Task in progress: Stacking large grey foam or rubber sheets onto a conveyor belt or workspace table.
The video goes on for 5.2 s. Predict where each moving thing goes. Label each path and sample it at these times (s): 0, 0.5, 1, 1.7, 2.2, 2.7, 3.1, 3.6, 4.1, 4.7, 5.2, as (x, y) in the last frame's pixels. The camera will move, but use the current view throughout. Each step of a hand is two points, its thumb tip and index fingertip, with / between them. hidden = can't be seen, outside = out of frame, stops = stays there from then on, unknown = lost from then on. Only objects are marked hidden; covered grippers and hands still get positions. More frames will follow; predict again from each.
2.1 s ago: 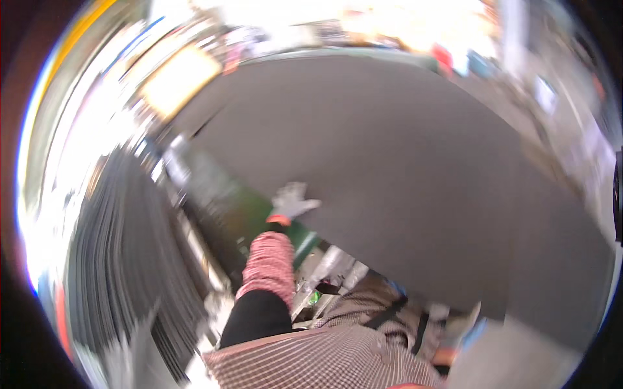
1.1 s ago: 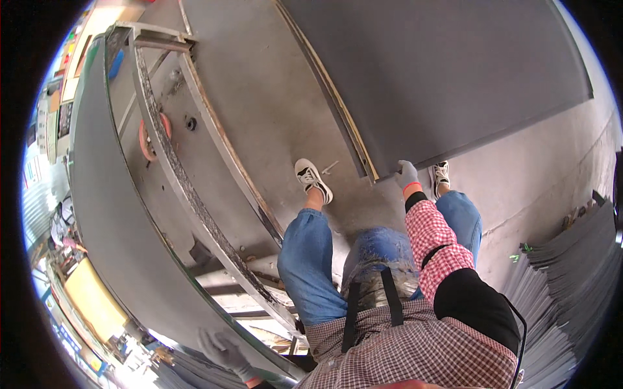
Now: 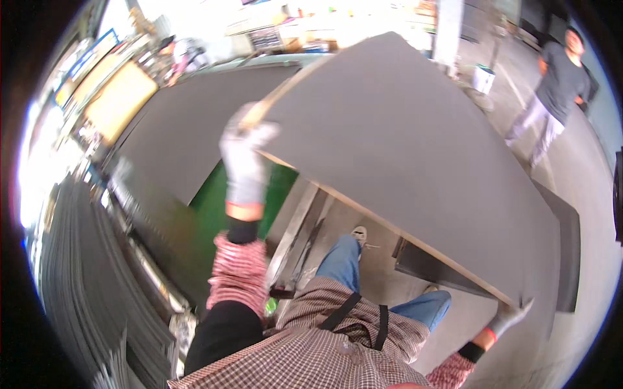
large grey foam sheet: (428, 165) (323, 182) (264, 176) (266, 151) (275, 143) (349, 145) (381, 118) (190, 121) stops
large grey foam sheet: (565, 243) (565, 243) (565, 243) (565, 243) (565, 243) (565, 243) (463, 202) (485, 182) (487, 174) (312, 173) (280, 154)
left hand: (272, 127)/(268, 114) (250, 245)/(256, 243) (180, 218)/(177, 222) (243, 216)/(224, 204) (301, 218)/(281, 198) (241, 192)/(229, 180) (248, 178)/(242, 165) (380, 255)/(377, 249) (442, 165)/(442, 144) (238, 236)/(244, 235) (191, 217)/(191, 219)
right hand: (532, 298)/(528, 287) (411, 290)/(412, 282) (450, 299)/(450, 289) (424, 281)/(416, 268) (317, 258)/(315, 257) (422, 275)/(422, 273) (400, 266)/(393, 268) (443, 249)/(439, 248) (513, 236)/(502, 222) (466, 273)/(457, 256) (471, 266)/(464, 250)

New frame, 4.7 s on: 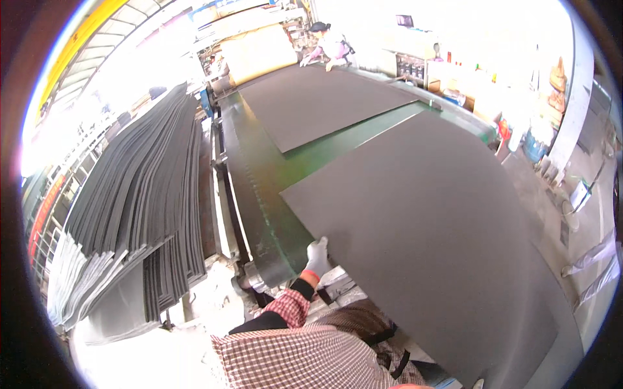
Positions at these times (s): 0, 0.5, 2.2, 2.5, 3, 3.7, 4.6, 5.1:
large grey foam sheet: (438, 224) (401, 176) (438, 197) (416, 177) (323, 98) stops
large grey foam sheet: (545, 326) (545, 326) (545, 326) (545, 326) (526, 307) (545, 259) (403, 175) (410, 177)
left hand: (326, 235)/(331, 237) (289, 193)/(288, 194) (375, 216)/(374, 195) (366, 222)/(367, 199) (429, 298)/(435, 291) (503, 231)/(504, 225) (316, 173)/(313, 172) (374, 220)/(360, 204)
right hand: (491, 372)/(492, 354) (497, 368)/(498, 353) (471, 345)/(472, 333) (435, 350)/(436, 347) (438, 353)/(436, 353) (533, 357)/(535, 361) (507, 350)/(505, 342) (408, 280)/(401, 279)

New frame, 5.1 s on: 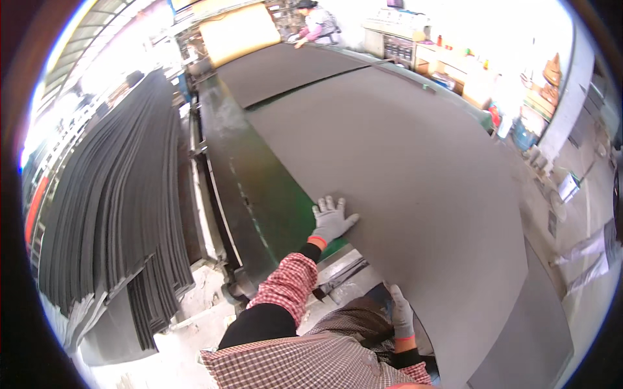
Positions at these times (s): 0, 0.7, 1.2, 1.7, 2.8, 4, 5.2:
large grey foam sheet: (409, 175) (441, 196) (454, 229) (397, 167) (440, 148) (440, 148) hidden
large grey foam sheet: (531, 336) (531, 336) (531, 336) (531, 336) (562, 274) (439, 196) (448, 233)
left hand: (356, 217)/(340, 198) (374, 210)/(361, 184) (359, 192)/(352, 171) (326, 190)/(333, 163) (502, 210)/(505, 200) (385, 227)/(373, 204) (334, 183)/(336, 166)
right hand: (398, 289)/(389, 286) (373, 259)/(379, 248) (417, 312)/(416, 306) (416, 333)/(413, 334) outside (436, 330)/(437, 327) (418, 327)/(415, 324)

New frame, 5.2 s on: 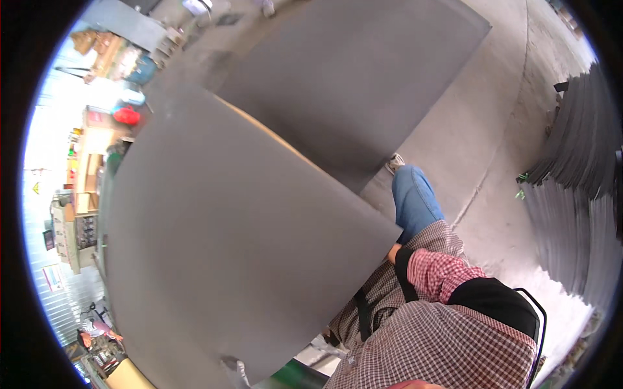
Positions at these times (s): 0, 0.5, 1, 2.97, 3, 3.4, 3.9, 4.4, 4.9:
large grey foam sheet: (234, 238) (177, 295) outside outside outside outside outside hidden hidden
large grey foam sheet: (360, 83) (320, 123) (345, 62) outside outside (190, 380) (189, 346) (224, 242) (191, 275)
large grey foam sheet: hidden hidden hidden (416, 60) (416, 60) (416, 60) (416, 60) (416, 60) (345, 103)
left hand: (237, 362)/(221, 356) outside (323, 292)/(306, 285) (247, 363)/(237, 372) (245, 352)/(227, 361) unknown
right hand: (359, 230)/(355, 230) (349, 191)/(345, 196) (394, 149)/(396, 144) (360, 263)/(354, 252) (347, 269)/(344, 261) (349, 269)/(340, 265) (346, 285)/(343, 282) (363, 274)/(358, 279) (384, 161)/(382, 162)

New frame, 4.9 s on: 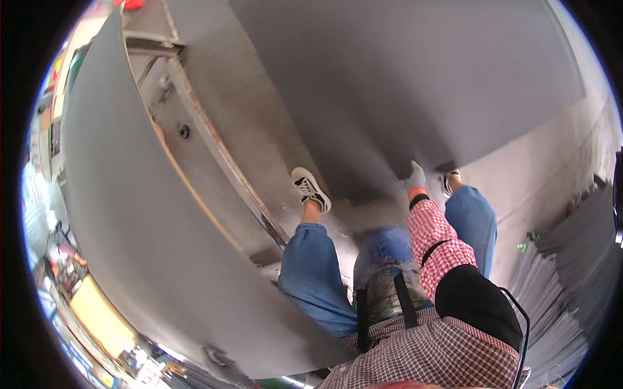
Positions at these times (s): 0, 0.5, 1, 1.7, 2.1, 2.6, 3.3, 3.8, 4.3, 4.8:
large grey foam sheet: (146, 243) outside outside outside outside outside hidden hidden hidden hidden
large grey foam sheet: (414, 83) (531, 79) outside outside outside outside (262, 304) (179, 235) (114, 269) (115, 273)
large grey foam sheet: hidden (601, 244) (601, 244) (601, 244) (601, 244) (601, 244) (601, 244) (387, 101) (403, 90) (434, 71)
left hand: (214, 351)/(206, 345) (398, 209)/(381, 186) outside (209, 378)/(206, 374) (234, 378)/(211, 374) (216, 351)/(198, 349) (195, 336)/(177, 330) (184, 370)/(179, 368) (214, 363)/(199, 360) (371, 212)/(372, 215)
right hand: (414, 160)/(409, 159) (479, 139)/(463, 138) (584, 277)/(584, 253) (576, 314)/(565, 311) outside/(325, 380) (425, 319)/(393, 313) (434, 371)/(415, 377) (380, 187)/(375, 189) (409, 177)/(409, 179) (424, 161)/(414, 160)

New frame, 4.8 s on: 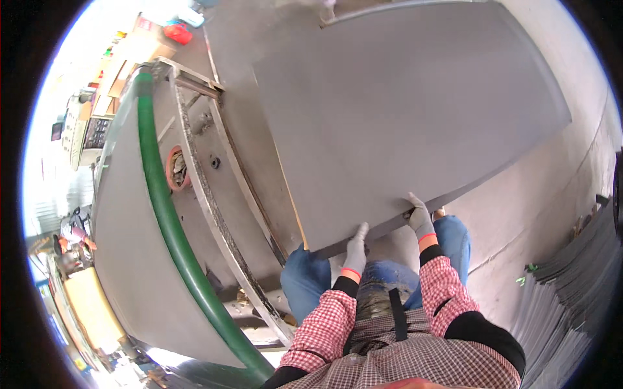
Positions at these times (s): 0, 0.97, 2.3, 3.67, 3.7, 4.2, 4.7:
large grey foam sheet: (404, 117) (200, 367) (241, 238) (209, 221) (204, 223) (140, 290) (140, 290)
large grey foam sheet: hidden (578, 195) (578, 195) (392, 131) (393, 129) (429, 89) (175, 310)
left hand: (364, 226)/(367, 231) (215, 362)/(214, 351) (202, 309)/(184, 310) (190, 338)/(183, 336) (189, 341)/(180, 338) (366, 257)/(332, 227) outside
right hand: (412, 191)/(406, 191) (379, 350)/(377, 336) (425, 261)/(409, 255) (408, 224)/(404, 227) (405, 225)/(402, 229) (460, 158)/(445, 157) (559, 252)/(546, 228)

